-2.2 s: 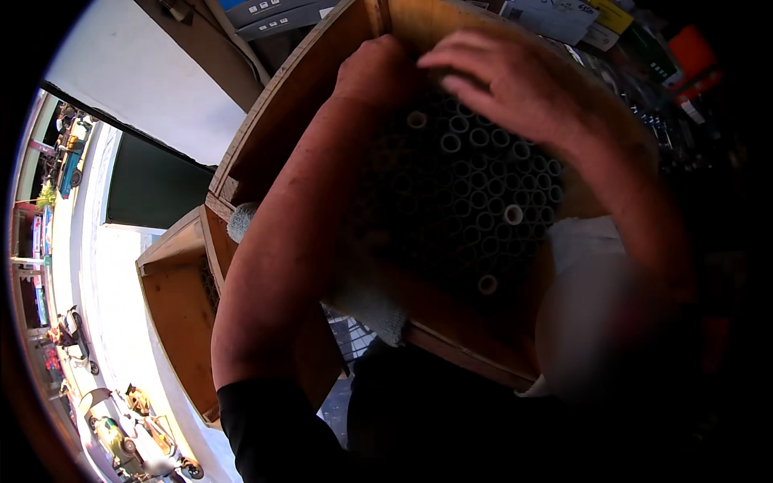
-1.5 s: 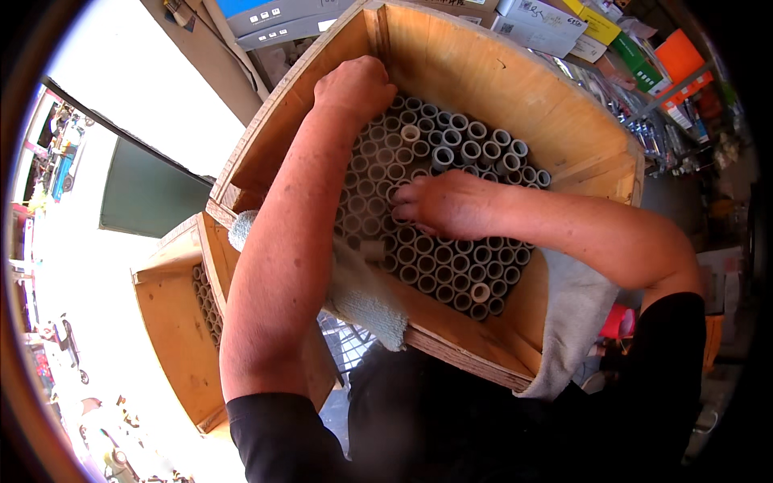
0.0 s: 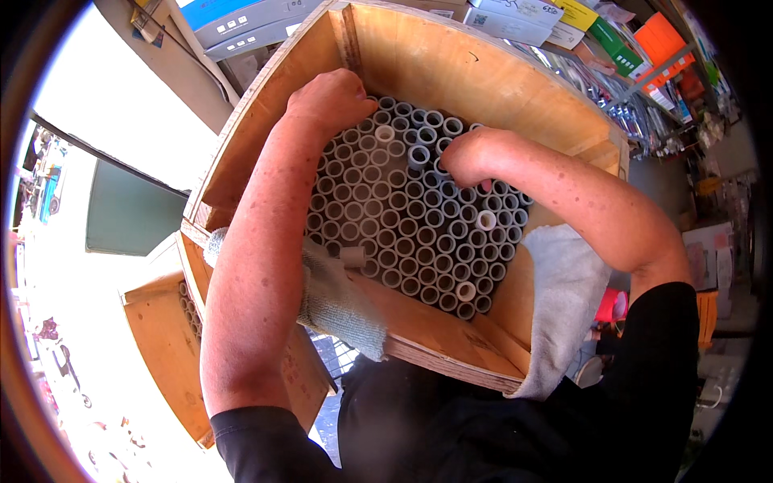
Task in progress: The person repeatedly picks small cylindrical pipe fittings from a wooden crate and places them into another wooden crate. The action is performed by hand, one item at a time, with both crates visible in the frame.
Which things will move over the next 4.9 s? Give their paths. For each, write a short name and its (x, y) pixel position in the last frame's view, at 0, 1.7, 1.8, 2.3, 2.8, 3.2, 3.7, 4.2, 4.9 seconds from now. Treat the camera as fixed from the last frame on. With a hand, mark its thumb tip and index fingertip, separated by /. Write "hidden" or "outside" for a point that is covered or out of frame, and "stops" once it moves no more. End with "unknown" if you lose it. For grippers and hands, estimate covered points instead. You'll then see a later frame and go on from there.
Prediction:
short gray pipe coupling: (353, 256) (353, 256) (353, 256) (353, 256) (348, 259) (374, 230) (415, 187) (452, 197) hidden
left hand: (367, 107)/(359, 101) (367, 121)/(357, 116) (368, 120)/(358, 116) (375, 177)/(365, 179) (355, 265)/(355, 246) (367, 234)/(365, 230) (407, 174)/(404, 180) (425, 173)/(421, 181) (393, 179)/(376, 184)
right hand: (468, 178)/(467, 178) (478, 169)/(477, 168) (479, 165)/(478, 164) (451, 164)/(445, 166) (452, 134)/(449, 140) (454, 139)/(445, 144) (442, 168)/(431, 174) (459, 185)/(451, 185) (495, 182)/(483, 174)

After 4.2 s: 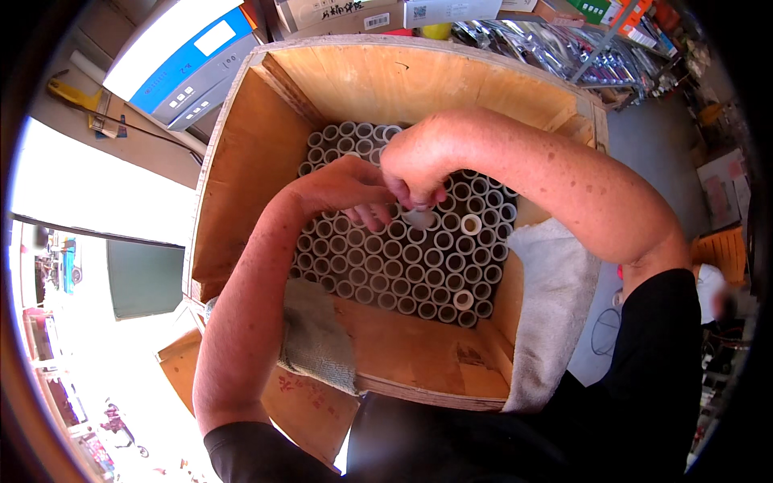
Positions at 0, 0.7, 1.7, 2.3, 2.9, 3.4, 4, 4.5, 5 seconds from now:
short gray pipe coupling: (418, 217) hidden hidden (450, 173) stops
left hand: (389, 198)/(390, 203) (366, 205)/(352, 214) (367, 204)/(352, 211) (357, 170)/(349, 171) (180, 353)/(180, 336) (270, 423)/(271, 421) (275, 428)/(274, 427) (276, 427)/(275, 424) (268, 426)/(268, 427)
right hand: (425, 201)/(420, 201) (467, 185)/(456, 177) (444, 171)/(439, 166) (386, 62)/(394, 36) (411, 48)/(415, 25) (407, 33)/(407, 15) (406, 33)/(403, 19) (409, 32)/(406, 16) (412, 30)/(408, 14)

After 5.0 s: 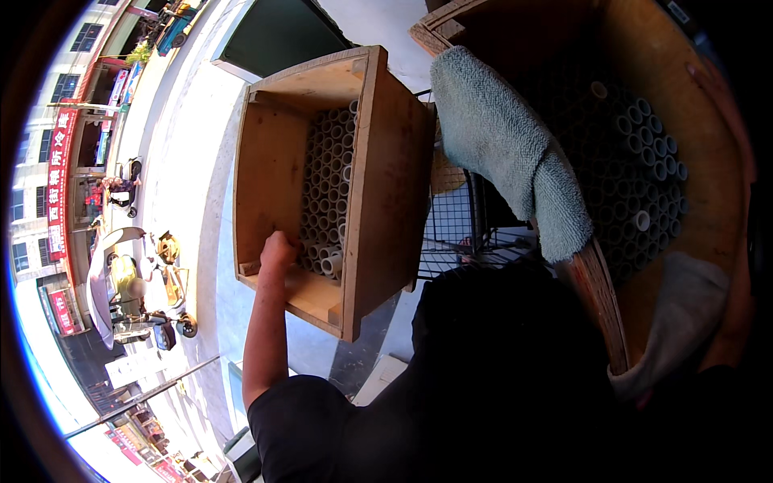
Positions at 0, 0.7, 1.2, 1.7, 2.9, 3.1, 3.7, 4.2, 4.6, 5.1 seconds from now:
short gray pipe coupling: hidden hidden hidden (279, 150) (603, 139) (601, 141) (609, 145) stops
short gray pipe coupling: hidden hidden (317, 239) (291, 162) (601, 163) (597, 166) stops
left hand: (296, 245)/(293, 245) (312, 257)/(303, 255) (308, 237)/(302, 238) (281, 165)/(276, 152) (599, 152)/(598, 137) (595, 154)/(594, 142) (594, 125)/(598, 109) (585, 136)/(595, 123) (607, 125)/(608, 111) (595, 175)/(595, 172)
right hand: (690, 64)/(688, 50) (687, 62)/(684, 51) (692, 68)/(690, 50) (693, 73)/(691, 56) (679, 68)/(681, 58) (678, 66)/(680, 56) (685, 72)/(688, 69) stops

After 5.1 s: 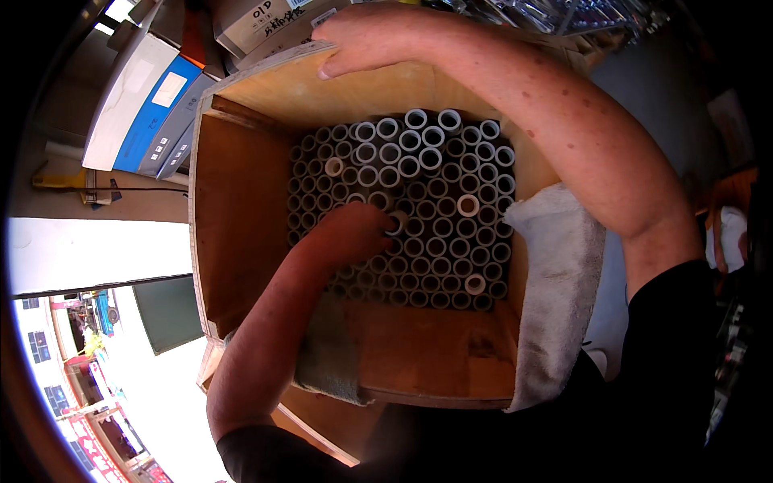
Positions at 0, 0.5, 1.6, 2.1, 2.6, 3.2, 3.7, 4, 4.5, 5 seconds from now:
short gray pipe coupling: (394, 223) (405, 197) (395, 198) stops
short gray pipe coupling: hidden hidden hidden hidden hidden hidden hidden hidden (237, 413) (360, 216)
short gray pipe coupling: hidden hidden hidden hidden hidden hidden (337, 410) (309, 416) (251, 422) (380, 264)
left hand: (386, 245)/(389, 235) (400, 239)/(406, 194) (243, 264)/(238, 216) (291, 417)/(290, 411) (346, 430)/(345, 424) (331, 417)/(329, 413) (345, 422)/(340, 418) (338, 421)/(338, 421) (245, 425)/(239, 418) (350, 256)/(355, 233)
right hand: (334, 68)/(345, 51) (335, 68)/(345, 53) (329, 72)/(333, 54) (347, 37)/(343, 23) unknown

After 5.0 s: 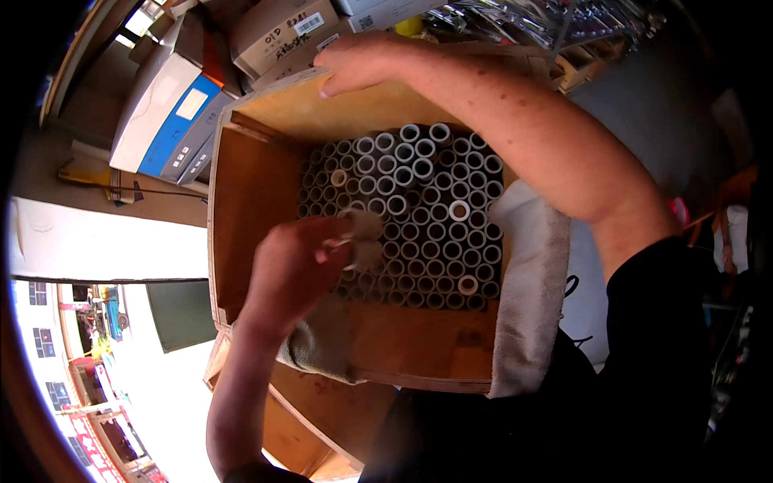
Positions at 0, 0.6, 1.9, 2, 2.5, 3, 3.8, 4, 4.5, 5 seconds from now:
short gray pipe coupling: (362, 225) hidden (402, 201) stops
short gray pipe coupling: (365, 255) (438, 211) (421, 208) stops
left hand: (342, 250)/(348, 232) (421, 229)/(431, 214) (352, 156)/(344, 157) (347, 158)/(339, 160) (358, 171)/(348, 171) (364, 177)/(351, 173) (359, 204)/(363, 199) (362, 206)/(363, 204) (362, 210)/(364, 202) (359, 205)/(365, 196)
right hand: (329, 96)/(332, 75) (326, 99)/(331, 77) (317, 91)/(324, 84) (320, 105)/(327, 94) (437, 192)/(436, 192) (451, 209)/(448, 205) (431, 164)/(435, 170) (447, 181)/(456, 178) (452, 187)/(457, 179) (421, 154)/(418, 156)

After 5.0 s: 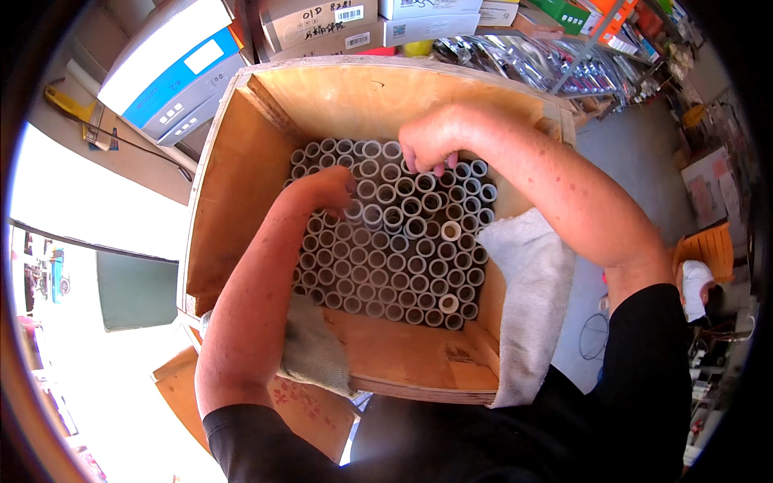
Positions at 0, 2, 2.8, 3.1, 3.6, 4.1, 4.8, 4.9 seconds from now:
short gray pipe coupling: hidden hidden hidden (257, 429) (181, 306) (368, 227) (381, 230) (381, 230)
short gray pipe coupling: hidden hidden hidden (268, 433) (205, 338) (378, 248) (391, 253) (391, 253)
left hand: (346, 208)/(352, 200) (287, 453)/(287, 451) (291, 448)/(288, 451) (264, 434)/(264, 430) (192, 337)/(190, 308) (367, 245)/(365, 236) (363, 235)/(368, 225) (363, 235)/(367, 224)
right hand: (429, 169)/(422, 171) (434, 107)/(422, 105) (404, 132)/(397, 128) (402, 136)/(396, 132) (393, 141)/(391, 137) (390, 139)/(390, 137) (400, 136)/(392, 132) (400, 136)/(392, 131)

